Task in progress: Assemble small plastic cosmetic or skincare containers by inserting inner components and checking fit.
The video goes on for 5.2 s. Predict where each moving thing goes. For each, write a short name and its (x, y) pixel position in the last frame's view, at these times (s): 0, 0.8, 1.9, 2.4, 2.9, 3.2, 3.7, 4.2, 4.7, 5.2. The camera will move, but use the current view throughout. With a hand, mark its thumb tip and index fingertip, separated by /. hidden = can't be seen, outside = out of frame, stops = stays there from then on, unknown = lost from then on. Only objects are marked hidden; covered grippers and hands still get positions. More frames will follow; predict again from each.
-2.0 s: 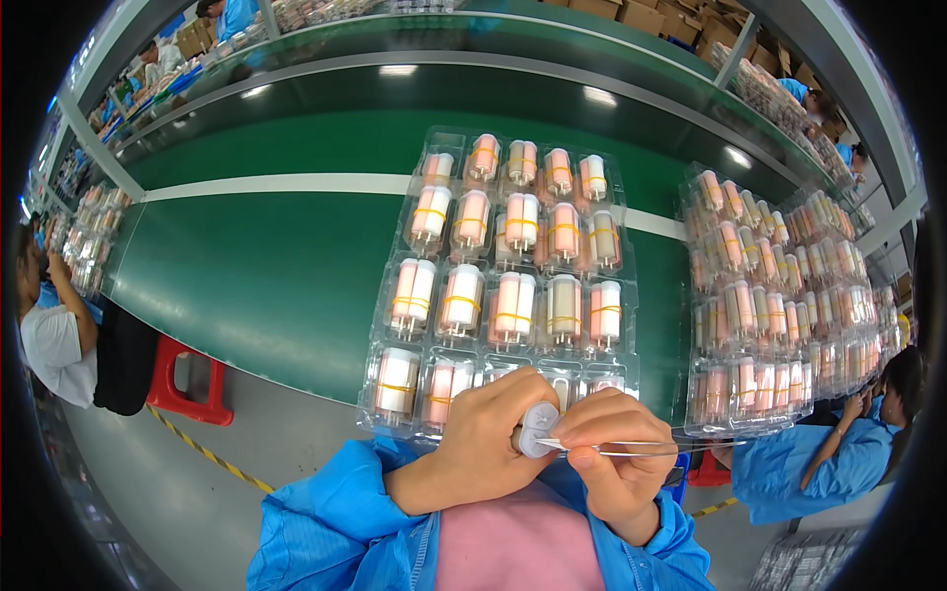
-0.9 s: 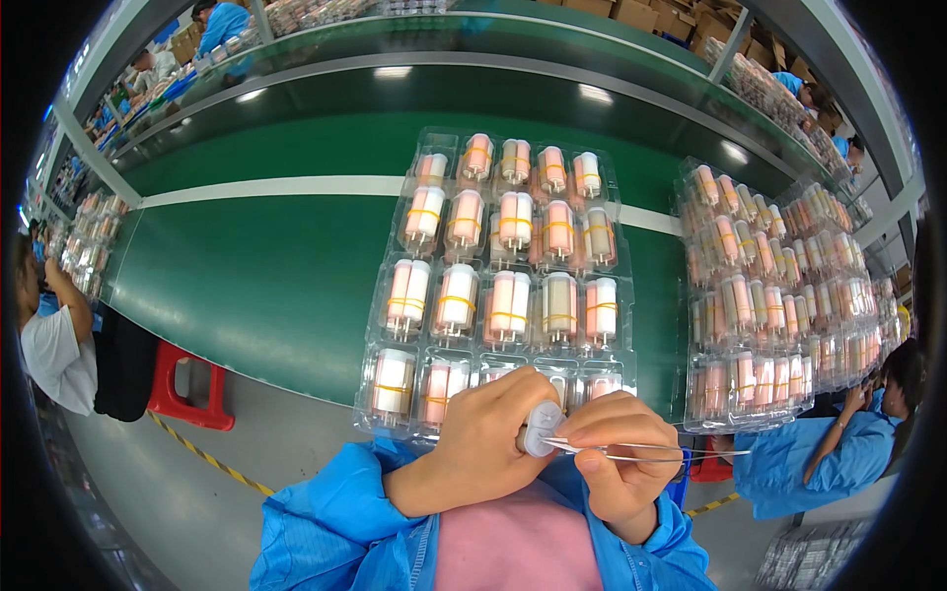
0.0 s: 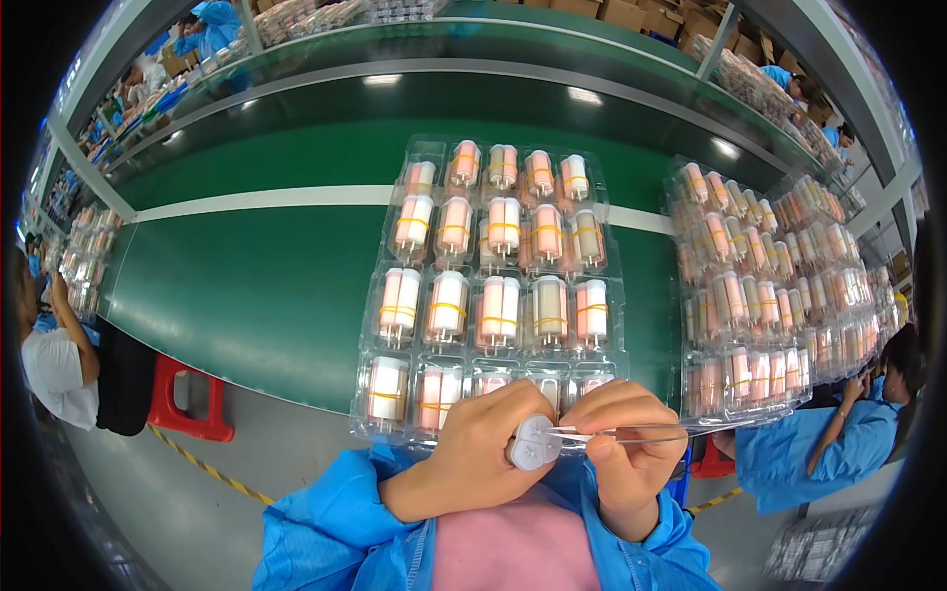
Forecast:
metal tweezers with white tips: (639, 433) (638, 439) (639, 432) (645, 463) (661, 460) (649, 467) (641, 469) (643, 455) stops
right hand: (573, 443)/(581, 420) (561, 440)/(567, 422) (561, 439)/(567, 427) (552, 453)/(565, 439) (587, 451)/(600, 435) (560, 459)/(576, 441) (552, 458)/(565, 443) (554, 453)/(565, 438) stops

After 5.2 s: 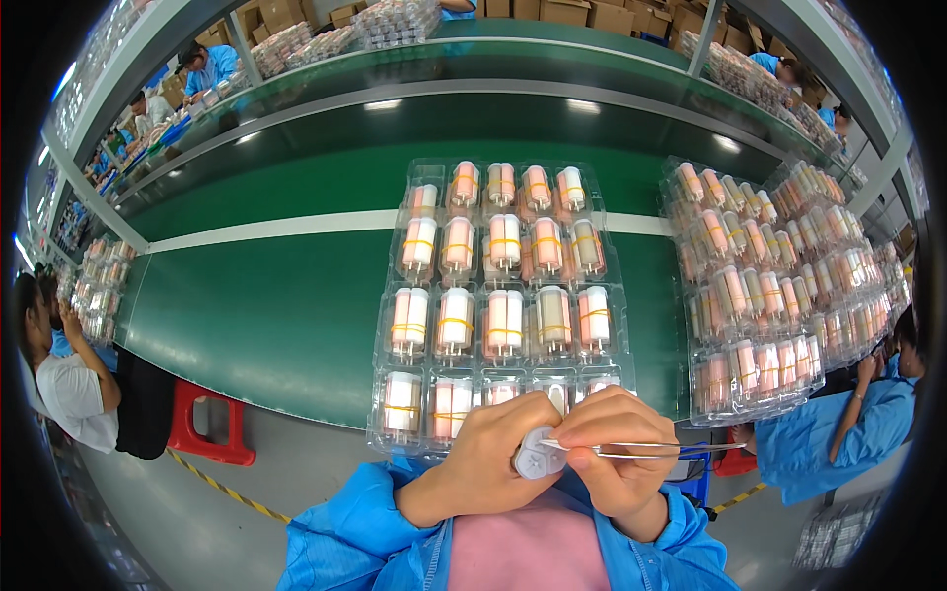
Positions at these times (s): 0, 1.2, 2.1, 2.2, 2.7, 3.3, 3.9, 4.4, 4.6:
small cosmetic tube bundle with pale gray caps: (539, 452) (559, 437) (538, 441) stops
metal tweezers with white tips: (641, 449) (652, 427) (636, 463) (636, 463) (635, 455) (637, 461) (638, 459) (637, 456) (635, 469)
left hand: (566, 457)/(559, 435) (576, 458)/(571, 419) (563, 442)/(551, 424) (563, 441)/(551, 423) (557, 435)/(548, 420) stops
right hand: (555, 451)/(564, 436) (584, 438)/(588, 412) (553, 468)/(561, 447) (553, 468)/(561, 446) (550, 461)/(562, 445) (552, 464)/(564, 446) (553, 463)/(565, 445) (550, 460)/(565, 445) (545, 461)/(557, 449)

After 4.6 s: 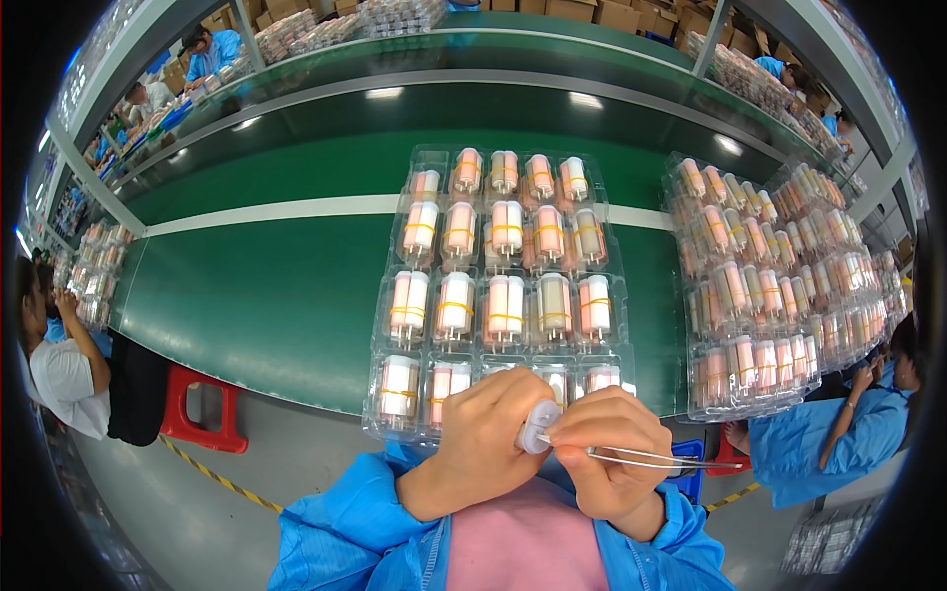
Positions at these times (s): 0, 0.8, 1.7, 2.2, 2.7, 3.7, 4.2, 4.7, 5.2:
small cosmetic tube bundle with pale gray caps: (539, 427) (535, 428) (536, 432) (535, 432) (533, 434) (540, 449) stops
left hand: (553, 425)/(546, 410) (551, 428)/(547, 411) (555, 431)/(548, 413) (554, 431)/(547, 413) (555, 433)/(548, 416) (566, 446)/(557, 429) (566, 449)/(555, 433) (566, 447)/(554, 433) (565, 440)/(553, 428)
right hand: (545, 448)/(558, 436) (562, 450)/(571, 428) (544, 462)/(560, 441) (543, 457)/(558, 443) (545, 463)/(558, 446) (565, 452)/(573, 436) stops

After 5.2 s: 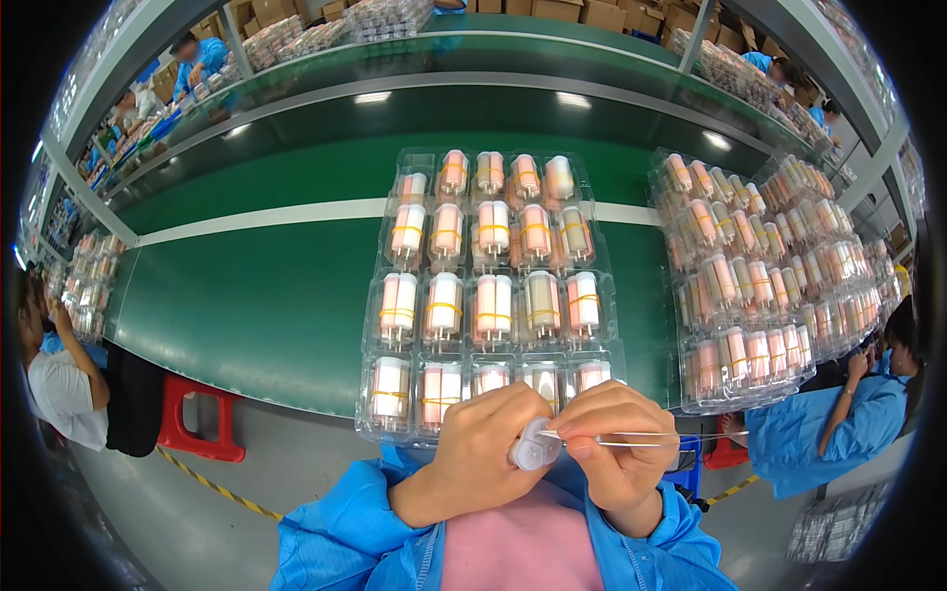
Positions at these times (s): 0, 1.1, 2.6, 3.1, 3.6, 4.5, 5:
small cosmetic tube bundle with pale gray caps: (534, 443) (534, 438) (547, 511) (521, 535) (438, 463) (530, 464) (538, 452)
metal tweezers with white tips: (639, 439) (638, 434) (651, 555) (647, 564) (527, 495) (637, 487) (654, 449)
left hand: (558, 436)/(545, 424) (553, 428)/(542, 418) (560, 498)/(557, 496) (549, 533)/(537, 530) (462, 451)/(445, 443) (541, 444)/(537, 438) (565, 446)/(554, 433)
right hand: (557, 440)/(564, 427) (560, 436)/(564, 417) (562, 536)/(574, 532) (569, 568)/(571, 553) (443, 476)/(446, 461) (547, 472)/(555, 461) (574, 452)/(581, 439)

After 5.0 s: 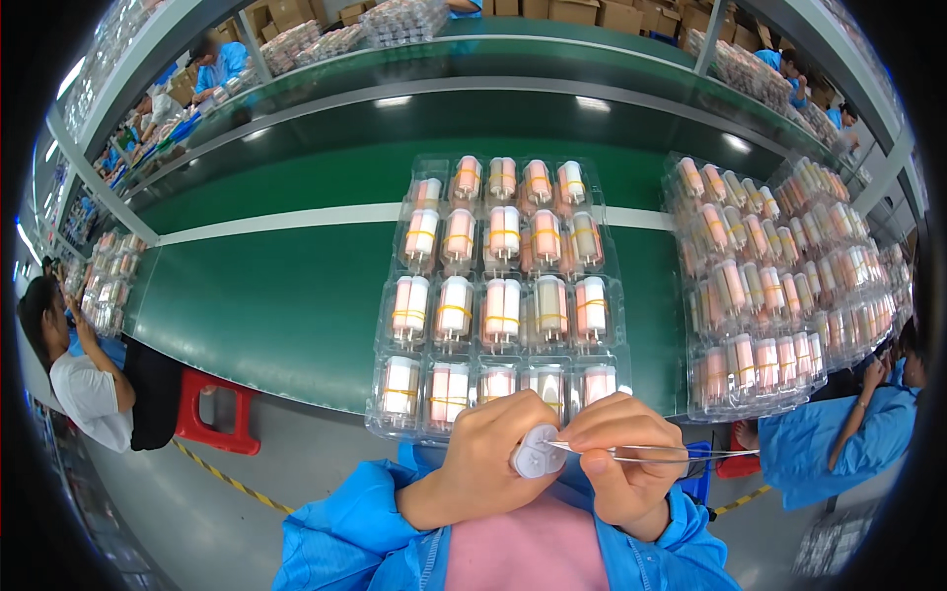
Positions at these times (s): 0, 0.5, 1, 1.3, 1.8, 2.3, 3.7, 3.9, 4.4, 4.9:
small cosmetic tube bundle with pale gray caps: (537, 452) (545, 445) (544, 438) (555, 422) (547, 434) (545, 431) (546, 432) (544, 434) stops
metal tweezers with white tips: (648, 454) (662, 456) (662, 442) (646, 411) (638, 447) (631, 447) (635, 454) (634, 457) (644, 438) (639, 450)
left hand: (564, 448)/(552, 434) (568, 450)/(557, 425) (571, 448)/(565, 413) (571, 437)/(562, 390) (570, 437)/(567, 408) (568, 434)/(563, 405) (565, 434)/(562, 409) (561, 437)/(559, 411) stops
right hand: (569, 452)/(576, 440) (585, 462)/(599, 428) (596, 441)/(607, 401) (594, 424)/(590, 388) (561, 453)/(569, 428) (551, 448)/(561, 424) (554, 444)/(561, 430) (553, 444)/(556, 433) (568, 439)/(575, 427) (557, 447)/(565, 435)

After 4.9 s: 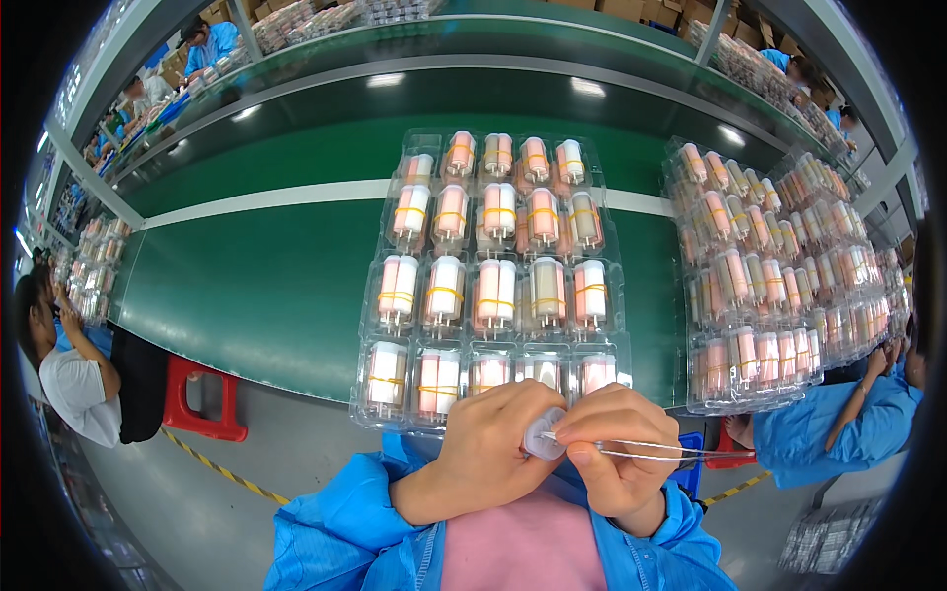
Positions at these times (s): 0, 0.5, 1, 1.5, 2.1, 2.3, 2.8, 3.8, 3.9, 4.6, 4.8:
metal tweezers with white tips: (645, 449) (639, 481) (653, 423) (652, 438) (661, 437) (657, 441) (650, 439) stops
right hand: (558, 444)/(567, 431) (551, 450)/(561, 441) (582, 432)/(583, 419) (569, 439)/(574, 426) (596, 438)/(594, 421) (588, 439)/(587, 423) (579, 438)/(582, 419) (567, 442)/(570, 433) stops

